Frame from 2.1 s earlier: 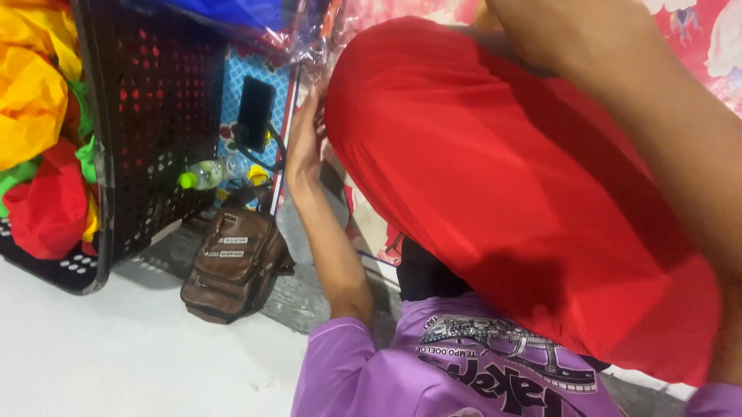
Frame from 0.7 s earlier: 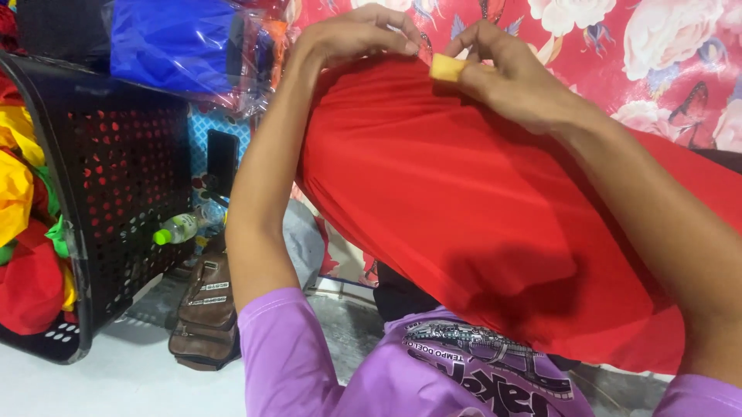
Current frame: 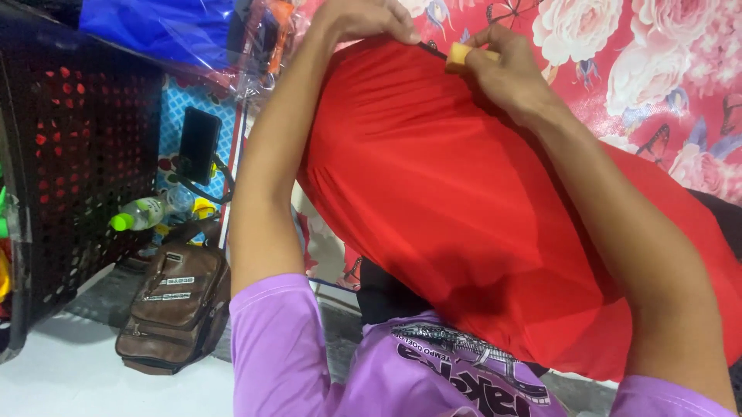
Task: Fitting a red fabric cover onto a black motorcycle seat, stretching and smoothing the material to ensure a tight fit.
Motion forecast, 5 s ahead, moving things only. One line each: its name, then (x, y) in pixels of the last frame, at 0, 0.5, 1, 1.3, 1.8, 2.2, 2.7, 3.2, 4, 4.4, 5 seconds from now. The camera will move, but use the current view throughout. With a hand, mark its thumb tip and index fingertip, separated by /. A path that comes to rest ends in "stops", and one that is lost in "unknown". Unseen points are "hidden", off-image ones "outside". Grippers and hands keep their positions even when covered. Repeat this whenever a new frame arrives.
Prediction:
red fabric seat cover: (481, 203) (496, 217) (486, 207) (492, 206) (476, 208) (486, 190) (488, 193) (485, 197) (515, 221) (541, 233) (539, 248)
black motorcycle seat: hidden hidden hidden hidden hidden hidden hidden (490, 189) (490, 189) (500, 214) (503, 209)
small yellow tape loop: (461, 57) (387, 51) (417, 55) (384, 43) (336, 51) (364, 13) (442, 70) (528, 104) outside outside outside
left hand: (415, 44)/(411, 46) (397, 59)/(407, 60) (403, 58)/(411, 60) (400, 56)/(406, 56) outside/(377, 7) (360, 15)/(349, 40) (351, 32)/(349, 41) (350, 37)/(350, 41) outside (622, 165)/(600, 133) (579, 225)/(601, 230)
right hand: (473, 58)/(463, 54) (411, 65)/(410, 48) (428, 57)/(434, 67) (409, 51)/(413, 49) (348, 48)/(350, 53) (388, 11)/(393, 15) (425, 61)/(465, 78) (529, 104)/(522, 109) outside outside outside

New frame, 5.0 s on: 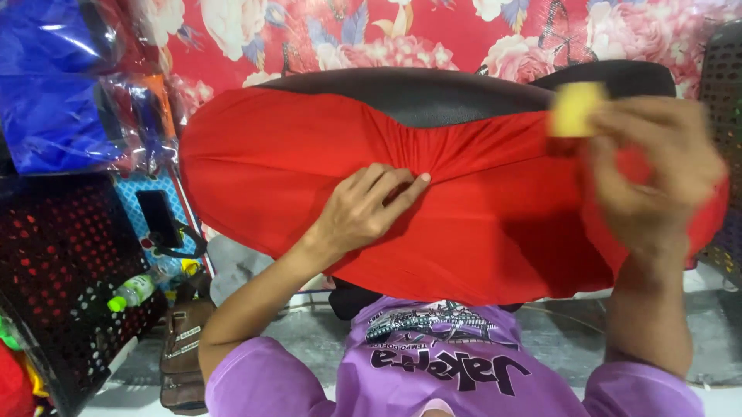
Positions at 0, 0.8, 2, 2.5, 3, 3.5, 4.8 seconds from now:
red fabric seat cover: (446, 203) (418, 205) (421, 209) (414, 202) (417, 188) (437, 199) (457, 199)
black motorcycle seat: (446, 168) (419, 165) (421, 202) (415, 204) (416, 202) (436, 214) (468, 263)
small yellow tape loop: (576, 110) (521, 133) (539, 271) (488, 341) (469, 371) (349, 329) hidden
left hand: (408, 182)/(424, 179) (398, 180)/(405, 184) (369, 176)/(357, 186) (397, 324)/(414, 331) (433, 288)/(433, 278) (439, 278)/(430, 265) (409, 345)/(407, 347)
right hand: (621, 105)/(615, 107) (546, 150)/(537, 140) (573, 255)/(567, 255) (531, 305)/(524, 319) (506, 329)/(502, 344) (363, 323)/(360, 317) (577, 272)/(577, 264)

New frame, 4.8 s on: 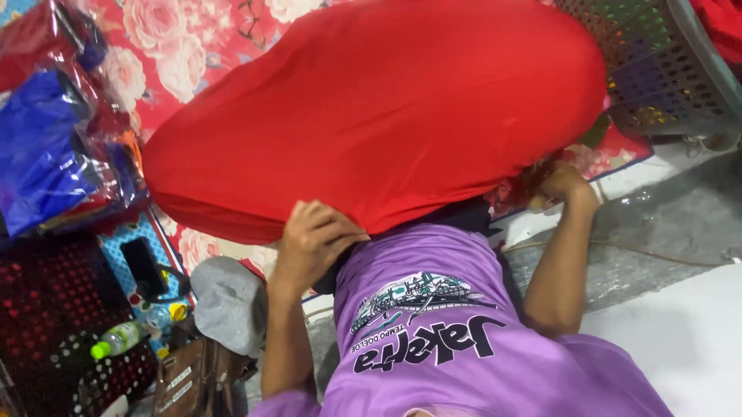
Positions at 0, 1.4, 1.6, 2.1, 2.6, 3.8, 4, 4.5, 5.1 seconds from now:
red fabric seat cover: (383, 122) (393, 112) (389, 110) (345, 111) (315, 124) (325, 81) (323, 95) (294, 109) (314, 146)
black motorcycle seat: (383, 127) (394, 124) (388, 126) (390, 161) stops
left hand: (366, 236)/(363, 235) (351, 227)/(351, 228) (350, 229)/(350, 233) (190, 236)/(208, 245) (199, 233)/(223, 222) outside outside (24, 247)/(38, 233) (50, 250)/(68, 217)
right hand: (542, 184)/(542, 181) (612, 96)/(595, 125) (631, 73)/(616, 106) outside (491, 26)/(495, 44) outside outside outside outside

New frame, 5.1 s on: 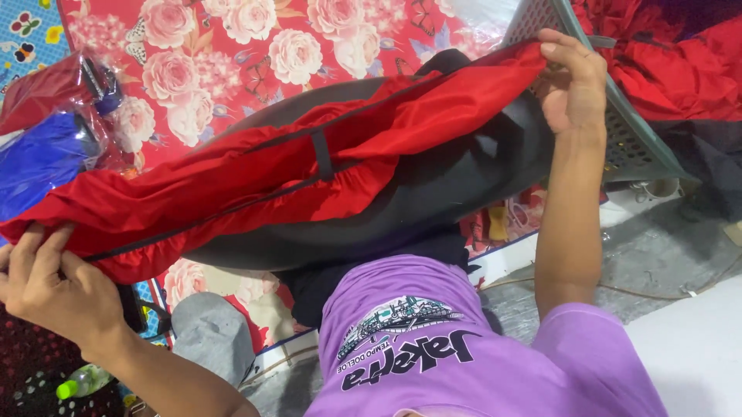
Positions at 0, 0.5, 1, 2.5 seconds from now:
red fabric seat cover: (301, 168) (302, 168) (300, 186) (279, 102)
left hand: (47, 254)/(70, 225) (27, 273)/(40, 259) (20, 262)/(23, 252) outside
right hand: (543, 50)/(543, 36) (588, 52)/(582, 53) (585, 87)/(599, 64) (554, 58)/(620, 10)

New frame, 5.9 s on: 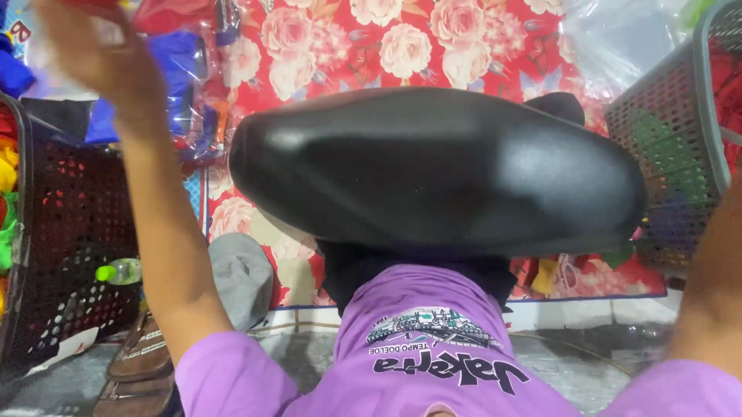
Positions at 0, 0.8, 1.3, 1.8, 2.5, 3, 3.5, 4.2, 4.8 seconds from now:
red fabric seat cover: (168, 9) (445, 100) (457, 104) (441, 113) (451, 141) (439, 153) (441, 153) (420, 151) (411, 149)
left hand: (105, 19)/(128, 17) (215, 100)/(221, 93) (207, 111)/(246, 113) (228, 120)/(228, 94) (234, 182)/(238, 182) (250, 188)/(241, 190) (254, 191)/(238, 187) (240, 181)/(239, 175) (247, 179)/(241, 172)

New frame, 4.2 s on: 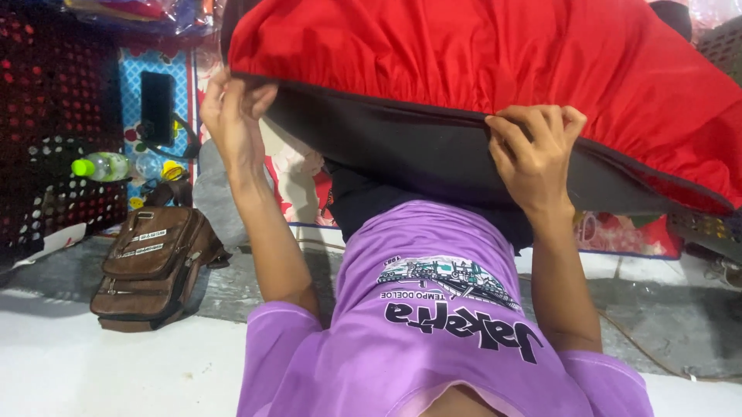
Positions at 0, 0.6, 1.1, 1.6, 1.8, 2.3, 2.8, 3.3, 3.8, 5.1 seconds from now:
red fabric seat cover: (487, 64) (473, 58) (469, 58) (473, 60) (475, 60) (480, 58) (487, 58) stops
left hand: (238, 74)/(237, 66) (247, 73)/(240, 61) (241, 61)/(250, 62) (245, 69)/(246, 67) (270, 85)/(270, 96) (342, 89)/(348, 79) (379, 104)/(380, 94) (404, 108)/(407, 101) (214, 56)/(211, 54) (225, 37)/(240, 58)
right hand: (494, 123)/(487, 121) (481, 119)/(483, 113) (478, 120)/(479, 125) (475, 119)/(482, 116) (476, 119)/(479, 114) (470, 119)/(475, 108) (475, 117)/(478, 117) (476, 118)/(481, 116) (480, 118)/(483, 124) (480, 118)/(485, 123)

